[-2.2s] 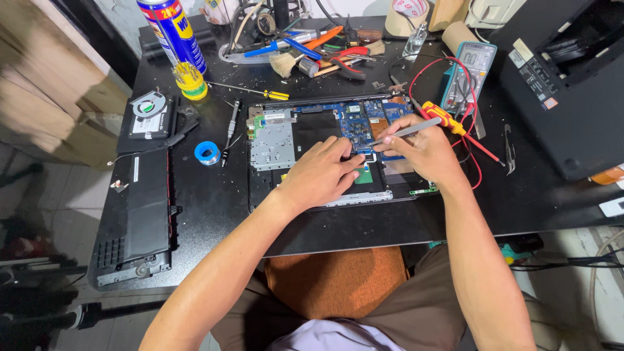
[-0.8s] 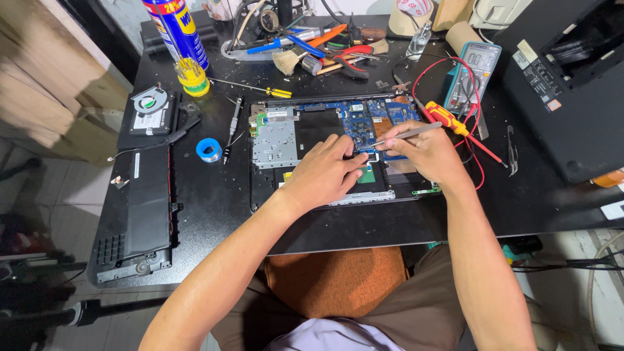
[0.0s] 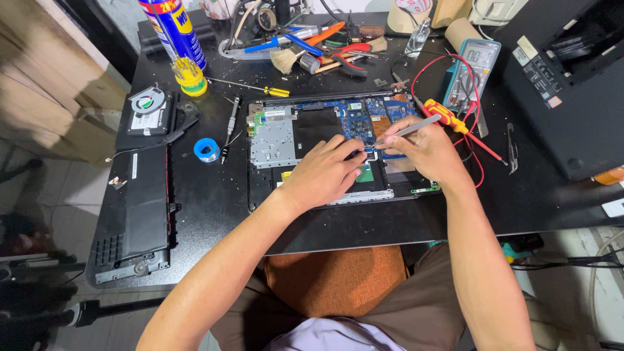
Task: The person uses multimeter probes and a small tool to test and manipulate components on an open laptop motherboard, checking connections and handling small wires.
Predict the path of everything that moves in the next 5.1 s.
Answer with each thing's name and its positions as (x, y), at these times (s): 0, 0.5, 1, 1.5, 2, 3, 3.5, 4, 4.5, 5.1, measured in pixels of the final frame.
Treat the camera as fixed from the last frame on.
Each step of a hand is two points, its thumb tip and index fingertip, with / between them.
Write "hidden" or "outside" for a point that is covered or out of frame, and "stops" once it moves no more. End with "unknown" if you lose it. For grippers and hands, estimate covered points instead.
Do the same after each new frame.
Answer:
left hand: (358, 176)/(362, 159) (357, 176)/(364, 161) (356, 174)/(366, 157) (357, 173)/(367, 154) (364, 182)/(374, 164) stops
right hand: (388, 138)/(388, 135) (398, 127)/(396, 124) (398, 127)/(397, 125) (399, 136)/(399, 129) (396, 144)/(400, 133) (396, 147)/(402, 139) (398, 143)/(400, 134) stops

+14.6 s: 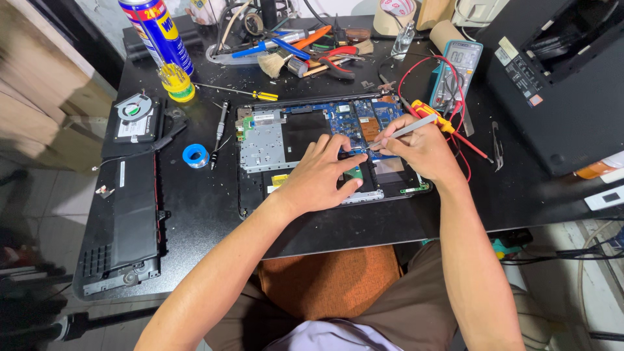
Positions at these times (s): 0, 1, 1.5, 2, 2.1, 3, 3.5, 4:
silver metal tweezers: (403, 132) (436, 115) (458, 129) (454, 129) (454, 130) stops
left hand: (358, 188)/(363, 159) (360, 183)/(362, 152) (374, 182)/(377, 160) (419, 204)/(418, 163) (418, 204)/(417, 163) stops
right hand: (385, 142)/(386, 136) (415, 119)/(420, 110) (442, 133)/(479, 99) (440, 137)/(455, 115) (440, 137)/(454, 119) (438, 136)/(451, 122) stops

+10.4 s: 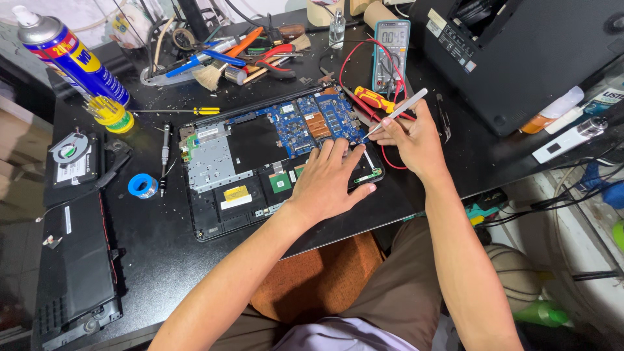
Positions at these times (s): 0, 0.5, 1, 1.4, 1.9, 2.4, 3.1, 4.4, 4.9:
silver metal tweezers: (395, 114) (394, 115) (394, 116) (400, 111) (416, 94) (388, 117) (380, 123) hidden hidden
left hand: (374, 191)/(359, 147) (373, 191)/(359, 146) (373, 192)/(359, 146) (373, 191)/(359, 144) (374, 191)/(360, 147) (340, 162)/(334, 138) (334, 166)/(329, 140) (298, 89)/(295, 66) (301, 82)/(300, 79)
right hand: (386, 119)/(396, 106) (387, 119)/(395, 107) (387, 119)/(395, 108) (391, 115)/(403, 106) (410, 106)/(412, 91) (390, 123)/(387, 112) (389, 131)/(386, 120) (339, 75)/(330, 61) (338, 79)/(328, 63)

